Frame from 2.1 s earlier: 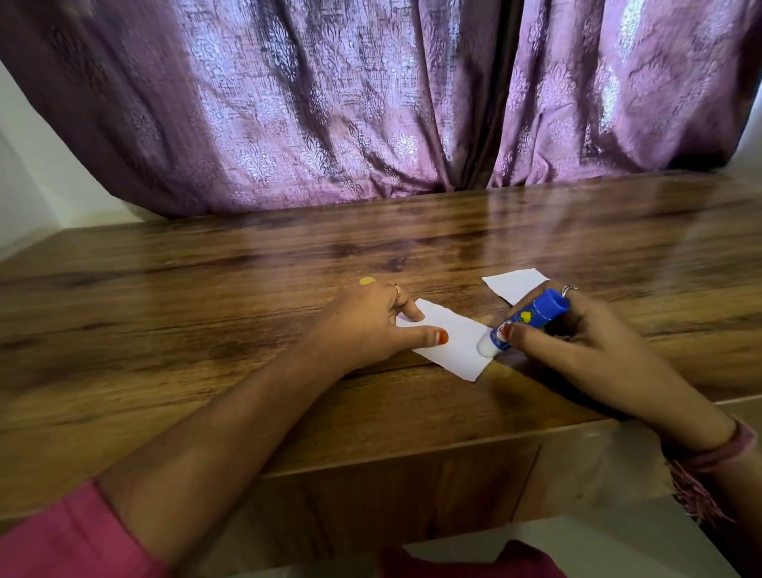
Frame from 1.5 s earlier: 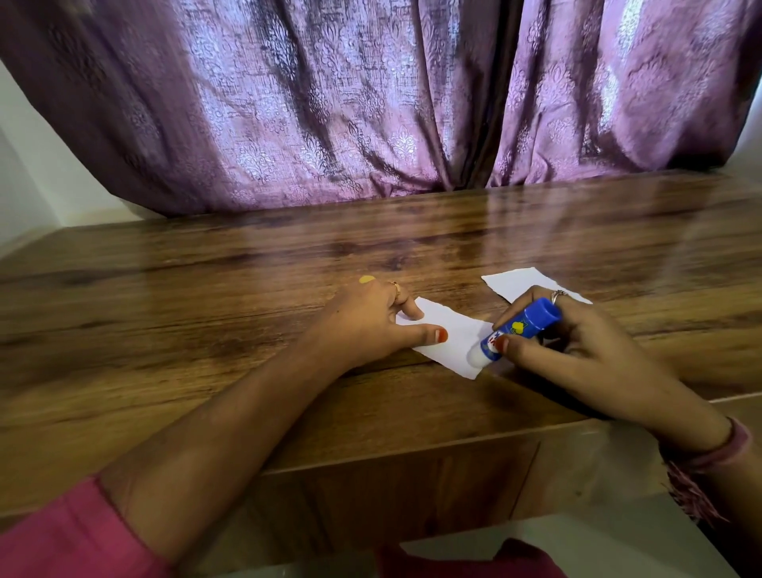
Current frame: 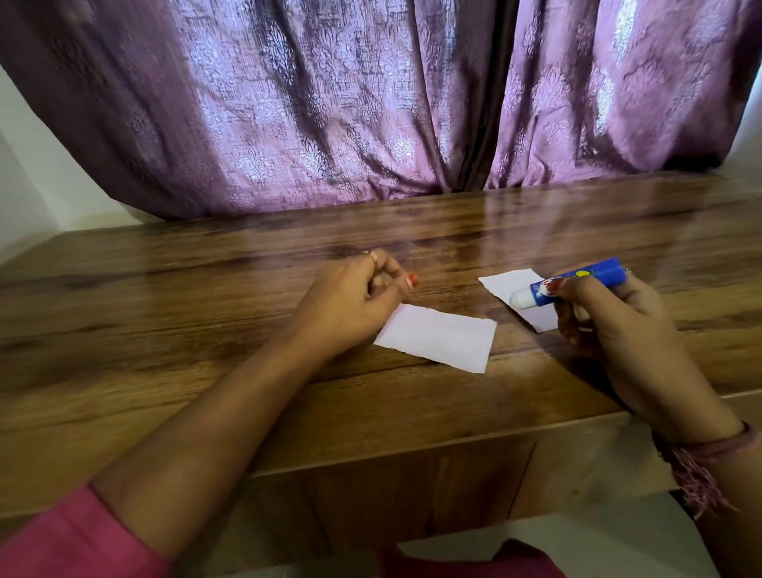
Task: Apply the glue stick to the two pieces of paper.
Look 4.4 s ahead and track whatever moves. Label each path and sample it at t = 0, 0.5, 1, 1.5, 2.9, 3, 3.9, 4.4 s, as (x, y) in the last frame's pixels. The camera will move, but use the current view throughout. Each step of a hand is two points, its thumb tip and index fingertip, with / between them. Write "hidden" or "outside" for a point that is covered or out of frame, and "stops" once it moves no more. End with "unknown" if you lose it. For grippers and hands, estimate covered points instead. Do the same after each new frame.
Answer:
blue glue stick: (568, 284) (565, 287) (561, 289) (557, 284) (523, 300) (526, 297) (522, 304) (519, 309)
left hand: (414, 276)/(404, 287) (405, 321)/(442, 339) (427, 313)/(459, 333) (431, 330)/(470, 338) (441, 343)/(452, 323) stops
right hand: (552, 280)/(577, 314) (546, 282)/(563, 312) (545, 284)/(547, 304) (539, 289)/(532, 286) (512, 298)/(513, 304) (513, 295)/(514, 300) (512, 303)/(511, 323) (506, 305)/(508, 323)

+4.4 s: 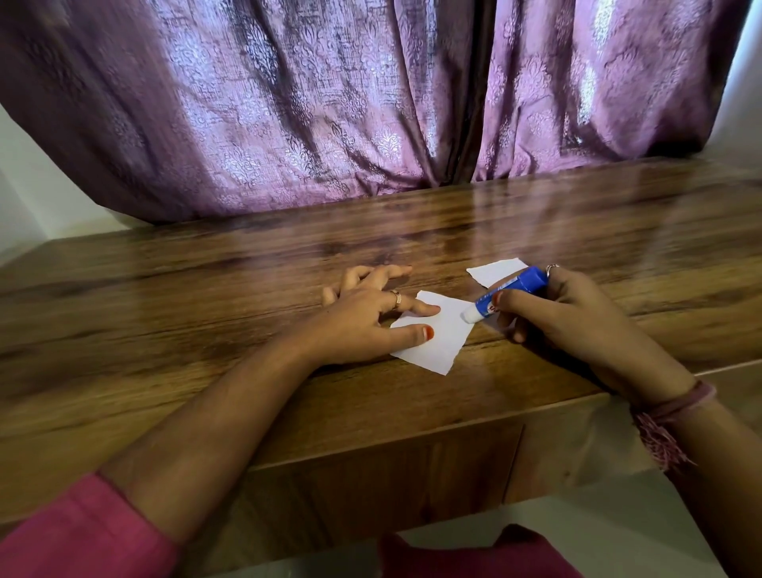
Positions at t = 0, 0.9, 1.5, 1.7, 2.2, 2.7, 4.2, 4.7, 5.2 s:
blue glue stick: (505, 294) (496, 306) (489, 318) (488, 317) (485, 326) (483, 336) (484, 322) (487, 313) (492, 309)
right hand: (492, 292)/(495, 309) (486, 307)/(478, 310) (478, 316)/(472, 320) (482, 320)/(467, 318) (473, 334)/(466, 330) (473, 347)/(461, 342) (475, 331)/(468, 327) (478, 318)/(471, 318) (482, 312)/(471, 313)

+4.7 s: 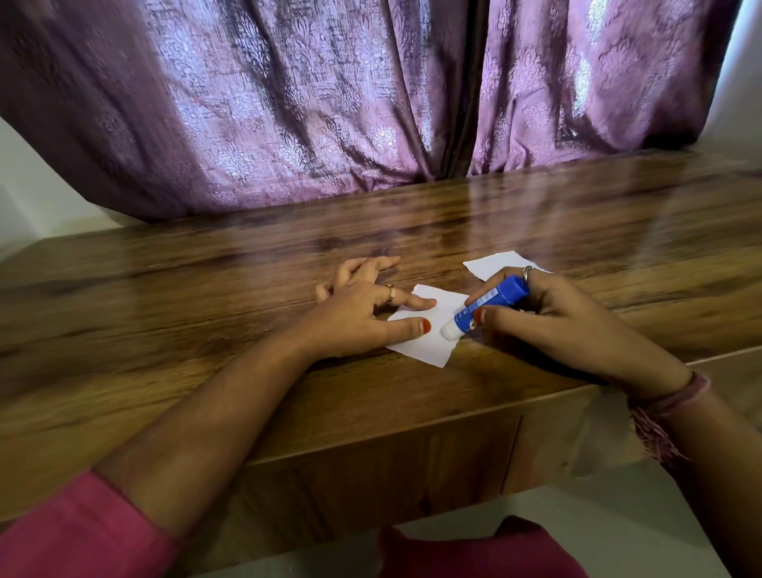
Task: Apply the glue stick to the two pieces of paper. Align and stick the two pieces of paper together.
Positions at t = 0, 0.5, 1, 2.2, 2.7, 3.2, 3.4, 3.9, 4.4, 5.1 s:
blue glue stick: (485, 307) (489, 303) (495, 299) (496, 247) (415, 204) (385, 240) (377, 248) stops
white paper piece: (502, 262) (502, 262) (502, 262) (502, 262) (502, 262) (502, 262) (502, 262) (502, 262) (502, 262) (536, 276)
left hand: (429, 327)/(437, 305) (429, 327)/(437, 304) (430, 329)/(439, 306) (331, 248)/(323, 229) (324, 248)/(317, 231) stops
right hand: (476, 312)/(468, 312) (479, 306)/(468, 307) (481, 301)/(475, 301) (493, 261)/(485, 237) (407, 222)/(403, 201) (389, 255)/(385, 241) (382, 263)/(372, 244) (379, 267)/(367, 240) (435, 228)/(431, 199) (500, 271)/(528, 260)

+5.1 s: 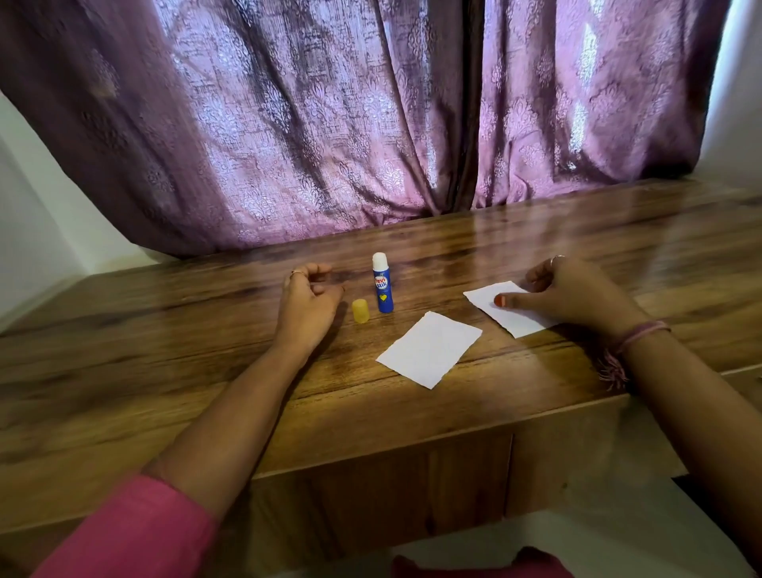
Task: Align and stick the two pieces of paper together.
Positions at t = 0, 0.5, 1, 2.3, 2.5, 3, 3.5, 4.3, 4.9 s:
white paper piece: (430, 349) (430, 349) (431, 351) (433, 351) (433, 351) (453, 353) (453, 353) (455, 359) (455, 367)
white paper piece: (516, 309) (514, 312) (513, 311) (524, 307) (526, 304) (511, 281) (481, 297) (443, 322) (437, 337)
left hand: (337, 285)/(329, 268) (389, 303)/(373, 304) (438, 342)/(416, 337) (421, 344)/(417, 338) (420, 340)/(411, 346) (430, 344)/(436, 343) (392, 336)/(385, 339) (396, 348)/(395, 341) (400, 344)/(398, 341)
right hand: (497, 301)/(524, 290) (494, 312)/(524, 276) (492, 315)/(516, 284) (502, 317)/(523, 289) (520, 299)/(527, 283) (528, 283)/(515, 289) (491, 288)/(481, 291) (457, 313)/(444, 308) (449, 322)/(438, 317)

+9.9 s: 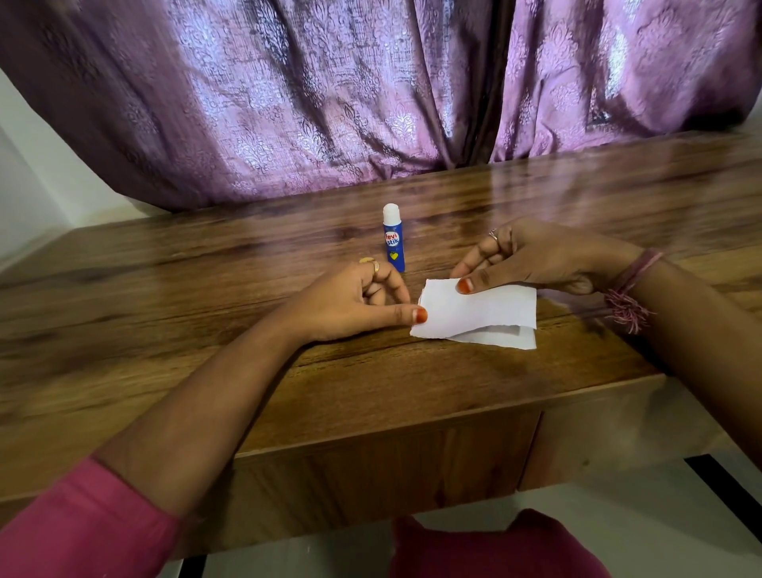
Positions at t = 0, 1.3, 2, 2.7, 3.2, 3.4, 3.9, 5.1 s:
white paper piece: (486, 336) (488, 339) hidden hidden (517, 342) stops
left hand: (426, 314)/(408, 303) (425, 316)/(420, 300) (424, 319)/(421, 294) (423, 319)/(420, 295) (423, 321)/(419, 295) (423, 321)/(419, 295) (422, 320)/(419, 294) (420, 320)/(429, 291)

